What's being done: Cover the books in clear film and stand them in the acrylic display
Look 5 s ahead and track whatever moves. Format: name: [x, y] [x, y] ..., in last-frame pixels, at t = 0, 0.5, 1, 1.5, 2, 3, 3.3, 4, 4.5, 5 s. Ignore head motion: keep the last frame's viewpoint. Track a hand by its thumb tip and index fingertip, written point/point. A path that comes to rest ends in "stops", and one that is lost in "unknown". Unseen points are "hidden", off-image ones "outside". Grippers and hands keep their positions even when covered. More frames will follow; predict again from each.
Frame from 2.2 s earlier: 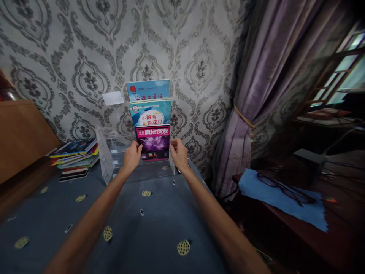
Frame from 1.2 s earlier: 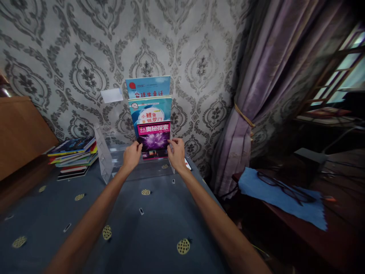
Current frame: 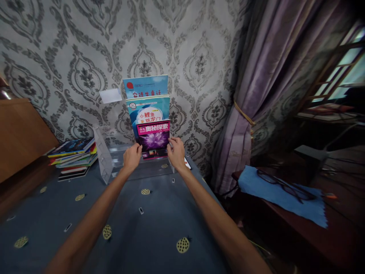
dark blue book: [74, 146] [74, 146] [74, 146] [74, 146] [74, 146] [68, 147] [72, 145] [73, 147] [72, 146] [63, 149]
left hand: [141, 146]/[141, 151] [140, 144]/[141, 150] [140, 144]/[141, 146] [139, 142]/[140, 148] [141, 144]/[141, 146] [83, 154]/[78, 150] [89, 148]/[83, 145] [80, 152]/[77, 147] [80, 154]/[76, 150] [72, 160]/[72, 152]
right hand: [168, 145]/[165, 139] [170, 144]/[166, 139] [170, 144]/[166, 140] [170, 142]/[165, 138] [171, 141]/[167, 139] [132, 206]/[127, 206] stops

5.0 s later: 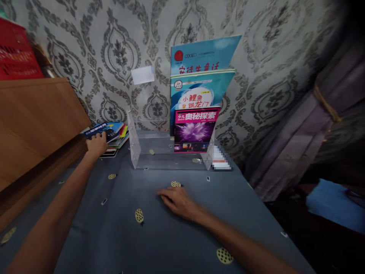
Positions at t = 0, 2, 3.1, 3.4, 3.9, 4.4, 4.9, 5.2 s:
dark blue book: [98, 131] [105, 183] [109, 193] [110, 196] [129, 214] [169, 211] [189, 205] [188, 203]
left hand: [105, 142]/[104, 134] [108, 182]/[110, 176] unknown
right hand: [162, 197]/[156, 195] [162, 196]/[156, 194] [162, 197]/[156, 194] [162, 197]/[156, 194] [179, 191]/[171, 187] [190, 189]/[182, 184] [199, 182]/[193, 179] [199, 183]/[193, 179]

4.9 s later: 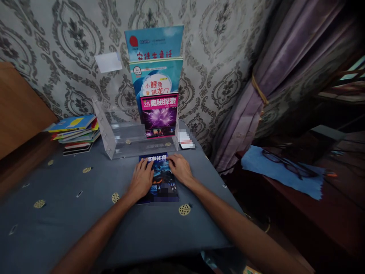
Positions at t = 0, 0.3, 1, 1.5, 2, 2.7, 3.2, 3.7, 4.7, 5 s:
dark blue book: [157, 178] [157, 178] [157, 179] [158, 179] [157, 179] [146, 183] [137, 185] [136, 181] stops
left hand: [151, 169]/[153, 162] [142, 165]/[146, 160] [142, 166]/[141, 155] [141, 164]/[142, 156] [141, 166]/[145, 159] [138, 165]/[145, 159] [148, 166]/[150, 163] [161, 179]/[159, 175] [160, 179]/[158, 172] [153, 178]/[158, 172]
right hand: [169, 161]/[165, 159] [169, 161]/[165, 160] [163, 165]/[160, 158] [163, 163]/[162, 154] [164, 162]/[162, 153] [169, 157]/[164, 153] [164, 161]/[160, 160] [166, 163]/[161, 162] [167, 164]/[162, 163] [167, 175]/[159, 166]

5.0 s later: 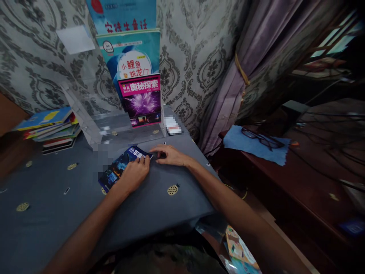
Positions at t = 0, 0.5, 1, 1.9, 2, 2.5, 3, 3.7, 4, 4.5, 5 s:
left hand: [142, 165]/[147, 159] [138, 168]/[137, 166] [147, 167]/[141, 167] stops
right hand: [156, 161]/[147, 153] [146, 159]/[143, 156] [151, 160]/[147, 158] [153, 162]/[147, 151] [155, 162]/[151, 152] [158, 163]/[152, 160] [159, 163]/[152, 160] [154, 160]/[149, 156] [155, 159]/[154, 160] stops

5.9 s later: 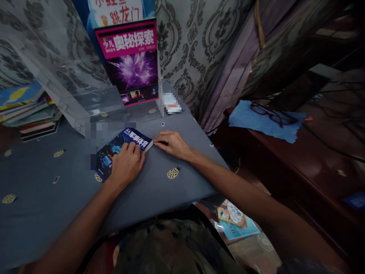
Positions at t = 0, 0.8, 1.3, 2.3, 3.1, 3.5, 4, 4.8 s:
left hand: [144, 151]/[138, 153] [144, 151]/[138, 153] [144, 151]/[138, 153] [144, 151]/[138, 153] [144, 151]/[138, 153] [145, 152]/[138, 153] [147, 154]/[148, 144] [148, 150]/[154, 144]

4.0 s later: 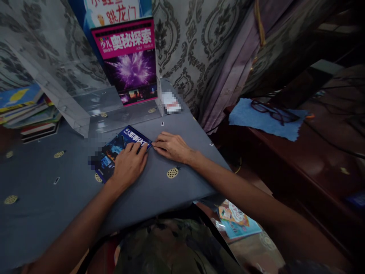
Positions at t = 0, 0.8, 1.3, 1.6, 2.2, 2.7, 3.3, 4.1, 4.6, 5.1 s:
left hand: [146, 154]/[147, 144] [147, 150]/[154, 143] [135, 144]/[140, 138] [126, 142]/[126, 136] [142, 138]/[145, 131] [143, 163]/[145, 149] [143, 177]/[145, 165] [142, 176]/[144, 166] stops
right hand: [154, 147]/[152, 147] [153, 149]/[151, 148] [145, 157]/[147, 148] [141, 152]/[143, 138] [144, 134]/[142, 127] [144, 135]/[142, 127] [144, 150]/[137, 147] [146, 172]/[142, 168] [146, 176]/[142, 171] [145, 175]/[142, 173]

